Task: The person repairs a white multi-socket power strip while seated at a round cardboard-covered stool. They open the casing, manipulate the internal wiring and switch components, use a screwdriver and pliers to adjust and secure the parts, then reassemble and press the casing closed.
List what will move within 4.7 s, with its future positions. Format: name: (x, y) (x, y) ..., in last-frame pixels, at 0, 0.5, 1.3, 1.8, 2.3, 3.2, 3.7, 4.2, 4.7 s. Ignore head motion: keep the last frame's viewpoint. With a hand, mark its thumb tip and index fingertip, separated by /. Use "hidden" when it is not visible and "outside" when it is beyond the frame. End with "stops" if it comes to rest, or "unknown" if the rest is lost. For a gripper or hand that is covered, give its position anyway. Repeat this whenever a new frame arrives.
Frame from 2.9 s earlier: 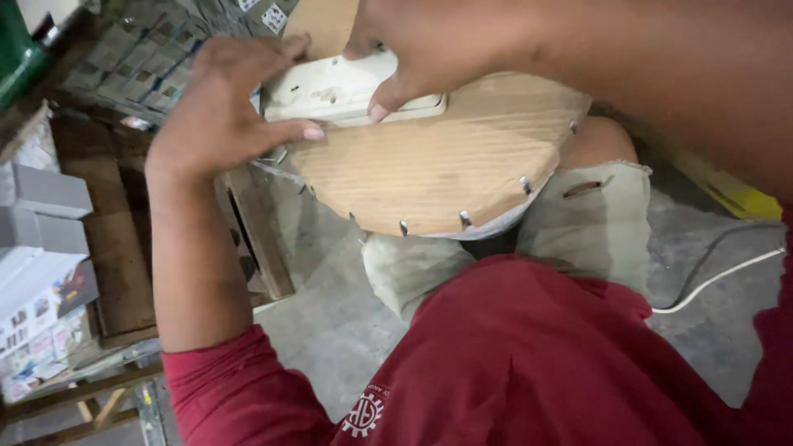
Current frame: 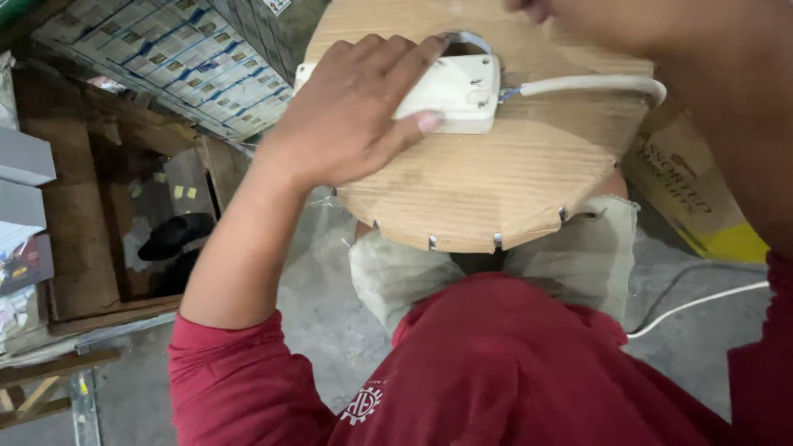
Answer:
white power strip with cord: (396, 93) (397, 107) (396, 130) (409, 115) (423, 114) (462, 126) (479, 120) (479, 119) (514, 130)
left hand: (439, 118)/(433, 39) (429, 148)/(430, 60) (435, 171)/(441, 91) (445, 163)/(441, 91) (452, 165)/(451, 88) (466, 154)/(465, 106) (463, 142)/(486, 89) (483, 146)/(520, 82) (406, 160)/(397, 103)
right hand: outside/(493, 26) (474, 155)/(505, 74) (475, 171)/(491, 99) (473, 167)/(498, 86) (492, 171)/(501, 96) (573, 173)/(570, 133) (537, 200)/(567, 68) (541, 167)/(553, 82) (579, 158)/(600, 89)

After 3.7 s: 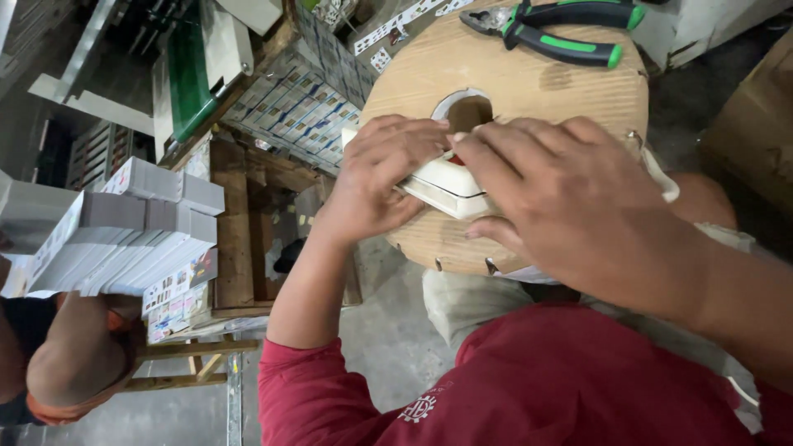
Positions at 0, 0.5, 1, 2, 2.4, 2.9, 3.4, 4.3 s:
white power strip with cord: (428, 173) (438, 171) (478, 176) (461, 162) (472, 154) (488, 163) (527, 185) (440, 139)
left hand: (437, 187)/(440, 149) (457, 189)/(465, 141) (405, 200)/(385, 162) (414, 209)/(368, 166) (413, 213)/(376, 173) (441, 232)/(384, 180) (491, 243)/(429, 200) (383, 140)/(371, 127)
right hand: (472, 234)/(470, 136) (493, 206)/(476, 143) (549, 196)/(541, 139) (546, 164)/(541, 98) (577, 142)/(572, 85) (587, 138)/(588, 73) (581, 139)/(577, 73) (498, 119)/(518, 89)

